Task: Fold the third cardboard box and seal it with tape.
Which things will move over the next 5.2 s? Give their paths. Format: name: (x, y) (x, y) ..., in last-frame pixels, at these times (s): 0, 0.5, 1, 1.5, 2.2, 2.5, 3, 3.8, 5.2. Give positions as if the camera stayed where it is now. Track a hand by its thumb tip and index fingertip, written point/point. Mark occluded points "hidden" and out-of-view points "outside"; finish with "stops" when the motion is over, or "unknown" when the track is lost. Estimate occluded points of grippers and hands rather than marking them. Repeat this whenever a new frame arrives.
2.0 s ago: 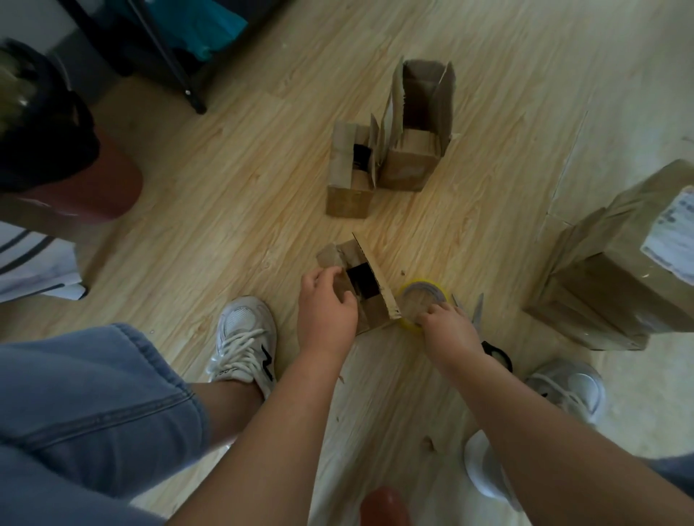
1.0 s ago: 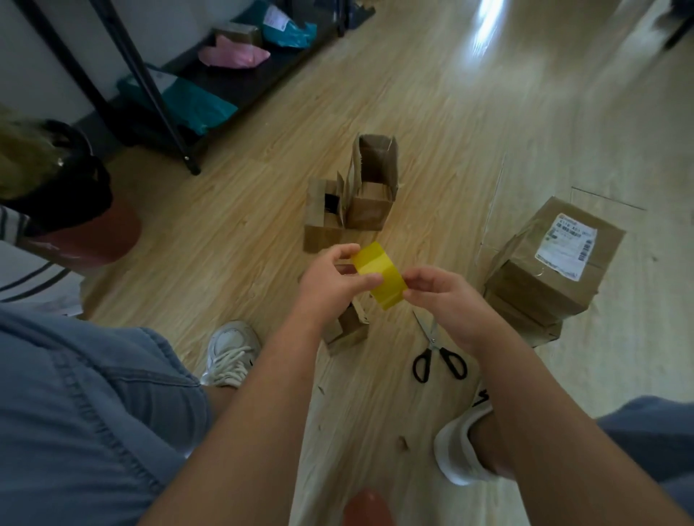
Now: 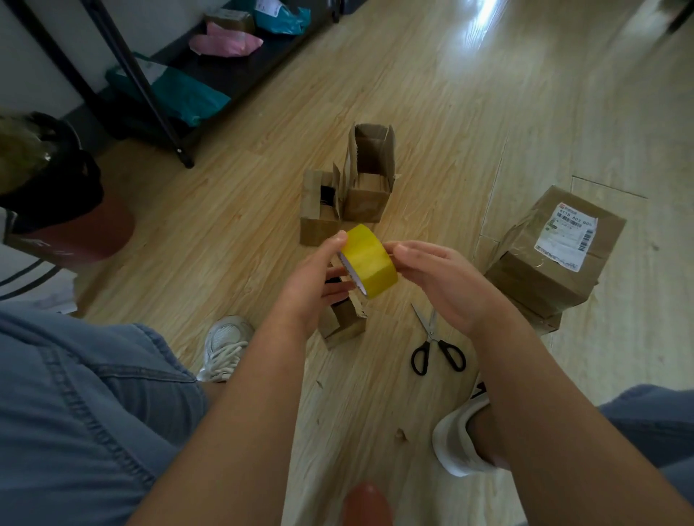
yellow tape roll: (368, 261) (379, 270) (383, 266) (377, 263) (378, 263) (380, 263) (364, 259) (376, 281) (381, 285)
left hand: (346, 235)/(348, 246) (365, 262)/(365, 248) (369, 255)/(371, 235) (364, 242)/(364, 228) (378, 244)/(371, 219) (380, 245)/(370, 220) (342, 238)/(342, 235) (348, 264)/(349, 264) (353, 258)/(355, 263)
right hand: (396, 253)/(377, 247) (388, 277)/(373, 264) (390, 267)/(376, 256) (397, 254)/(377, 247) (403, 254)/(383, 246) (406, 265)/(386, 258) (389, 274)/(376, 273) (381, 290)/(368, 293) (384, 280)/(372, 282)

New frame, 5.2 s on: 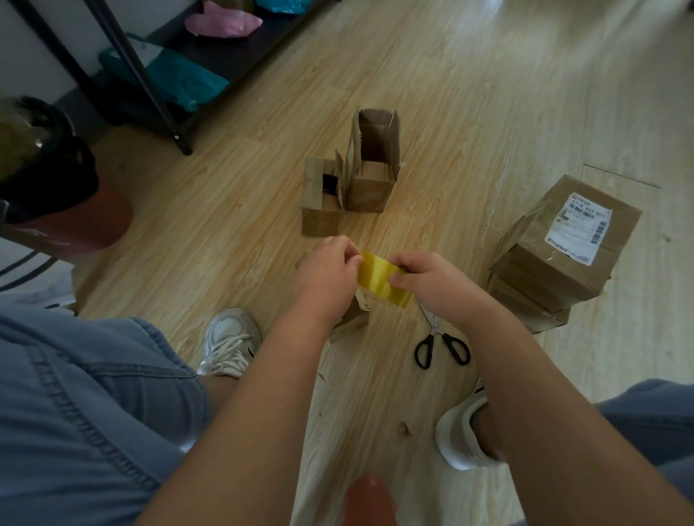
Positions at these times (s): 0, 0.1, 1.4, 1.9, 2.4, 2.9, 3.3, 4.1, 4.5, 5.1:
small cardboard box: (352, 312) (352, 312) (352, 312) (330, 291) (324, 288) (328, 297) (330, 302) (335, 307) (336, 306) (345, 313)
yellow tape roll: (386, 279) (387, 282) (348, 280) (344, 282) (339, 285) (332, 280) (337, 286) (334, 282) (336, 283) (344, 293)
left hand: (357, 250)/(359, 256) (356, 256)/(359, 261) (318, 267)/(318, 259) (323, 261)/(322, 255) (320, 260)/(321, 251) (314, 263)/(313, 254) (307, 257)/(309, 250) (320, 281)/(319, 271) (313, 281)/(329, 278) (321, 305)/(326, 278)
right hand: (389, 275)/(376, 276) (386, 276)/(375, 279) (343, 258)/(359, 271) (336, 250)/(353, 269) (327, 252)/(337, 285) (328, 267)/(328, 286) (329, 264)/(334, 289) (327, 262)/(341, 286) (331, 260)/(339, 286) (339, 271)/(347, 295)

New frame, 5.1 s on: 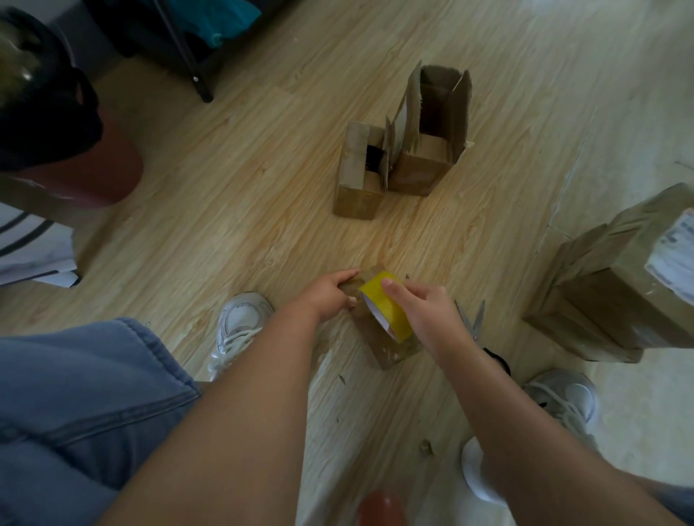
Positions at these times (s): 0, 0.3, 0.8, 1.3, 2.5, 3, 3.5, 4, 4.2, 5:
small cardboard box: (380, 320) (377, 314) (382, 314) (383, 316) (382, 299) (379, 291) (366, 293) (395, 308) (396, 308) (390, 300)
yellow tape roll: (388, 306) (402, 339) (420, 374) (421, 380) (417, 346) (413, 340) (421, 349) (444, 310) (442, 306) (454, 330)
left hand: (351, 304)/(358, 272) (351, 305)/(356, 273) (353, 300)/(354, 271) (352, 305)/(352, 276) (382, 280)/(377, 247) (383, 295)/(375, 258) (369, 321)/(410, 271) (378, 337)/(394, 255) (382, 328)/(413, 249) (358, 323)/(378, 244)
right hand: (384, 277)/(391, 310) (389, 294)/(416, 336) (407, 331)/(433, 379) (416, 341)/(432, 378) (407, 312)/(423, 341) (403, 309)/(418, 333) (398, 339)/(404, 345) (427, 298)/(438, 312) (423, 292)/(432, 307) (435, 305)/(458, 335)

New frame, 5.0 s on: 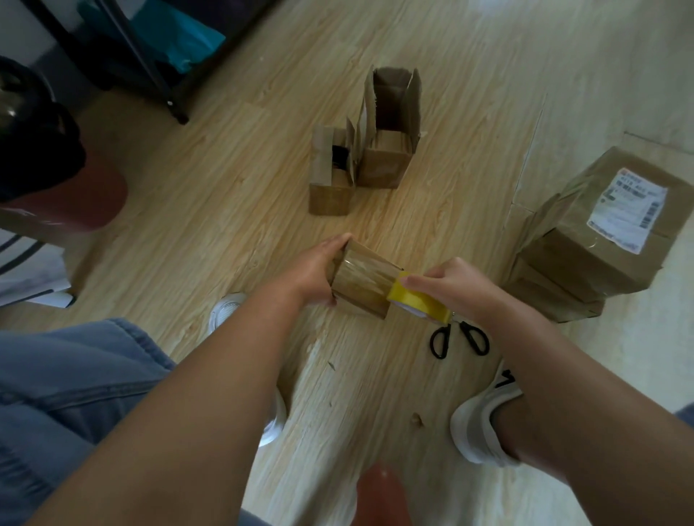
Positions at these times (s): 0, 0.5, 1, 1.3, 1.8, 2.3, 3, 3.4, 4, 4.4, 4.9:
small cardboard box: (362, 280) (366, 278) (355, 271) (354, 269) (353, 266) (377, 288) (368, 281) (368, 280) (360, 275) (351, 273) (345, 270)
yellow tape roll: (420, 298) (418, 298) (396, 290) (396, 292) (397, 293) (389, 267) (422, 293) (439, 305) (421, 301) (404, 296) (401, 295)
left hand: (336, 306)/(348, 232) (338, 302)/(352, 235) (326, 294)/(348, 237) (328, 290)/(348, 235) (353, 291)/(370, 231) (356, 307)/(355, 231) (343, 305)/(341, 230) (337, 304)/(338, 231) (325, 298)/(334, 232) (332, 292)/(336, 235) (346, 295)/(343, 241)
right hand: (400, 277)/(424, 303) (396, 281)/(420, 301) (374, 271)/(396, 288) (372, 270)/(394, 293) (367, 272)/(394, 284) (371, 263)/(384, 276) (398, 275)/(427, 297) (405, 289)/(447, 302) (402, 281)/(428, 296) (389, 273)/(411, 290) (387, 273)/(407, 292)

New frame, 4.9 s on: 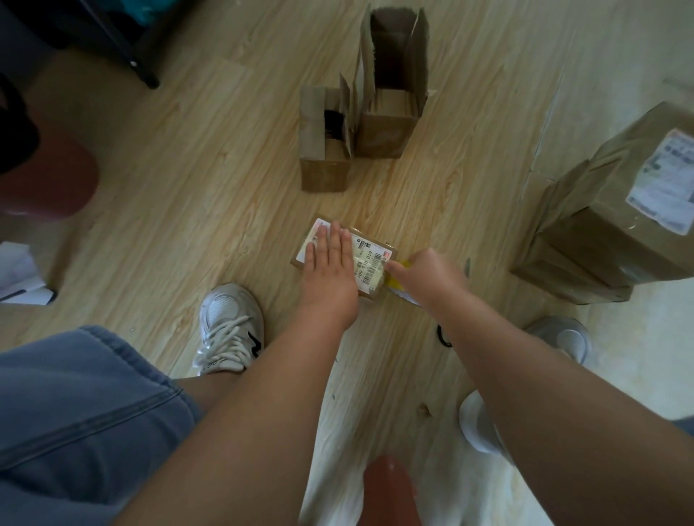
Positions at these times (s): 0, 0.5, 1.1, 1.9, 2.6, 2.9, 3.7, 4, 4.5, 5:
small cardboard box: (344, 258) (339, 256) (395, 276) (382, 270) (359, 263) (354, 264) (353, 264) (350, 270) stops
yellow tape roll: (406, 283) (412, 284) (413, 257) (452, 291) (428, 279) (413, 276) (409, 280) (408, 279) (400, 266) (407, 269)
left hand: (346, 285)/(339, 226) (357, 285)/(380, 225) (374, 308)/(373, 219) (356, 307)/(361, 220) (336, 302)/(340, 220) (338, 290)/(335, 205) (371, 288)/(370, 217) (375, 299)/(358, 225) (380, 294)/(354, 218) (379, 261)/(353, 233)
right hand: (390, 260)/(413, 280) (388, 261)/(409, 263) (388, 225)/(396, 246) (415, 267)/(469, 284) (401, 258)/(424, 272) (389, 253)/(415, 254) (387, 261)/(405, 266) (403, 270)/(420, 290) (384, 253)/(389, 249) (404, 257)/(415, 258)

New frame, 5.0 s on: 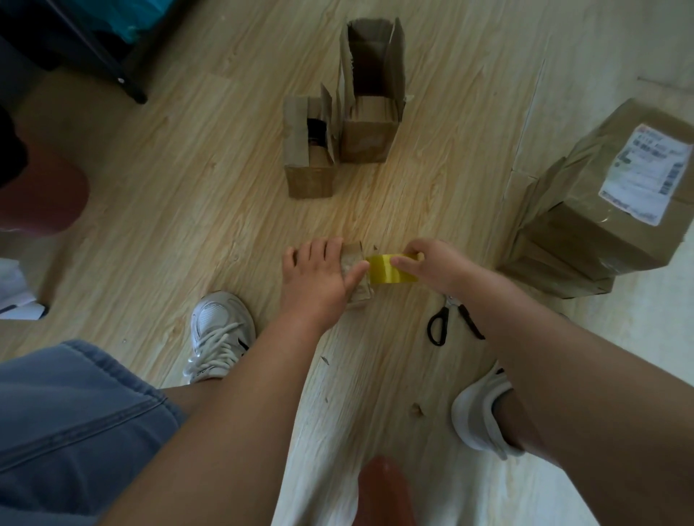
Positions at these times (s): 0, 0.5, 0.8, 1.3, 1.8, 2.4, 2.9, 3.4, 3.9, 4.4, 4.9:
black-handled scissors: (450, 307) (450, 307) (450, 307) (457, 308) (454, 302) (459, 325) (413, 333) (403, 326) (394, 314) (403, 317) (433, 311)
left hand: (364, 261)/(339, 236) (353, 254)/(332, 254) (353, 254)/(331, 252) (354, 256)/(329, 252) (352, 258)/(328, 257) (351, 266)/(335, 228) (343, 281)/(337, 236) (342, 281)/(336, 236) (342, 281)/(336, 236) (341, 284)/(336, 239) (363, 265)/(334, 240)
right hand: (390, 257)/(402, 258) (376, 249)/(381, 245) (397, 239)/(408, 231) (446, 319)/(460, 327) (449, 321)/(456, 330) (411, 307)/(429, 344) (382, 313)/(411, 353) (377, 312)/(404, 350) (371, 303)/(402, 339) (376, 294)/(405, 335) (411, 276)/(430, 323)

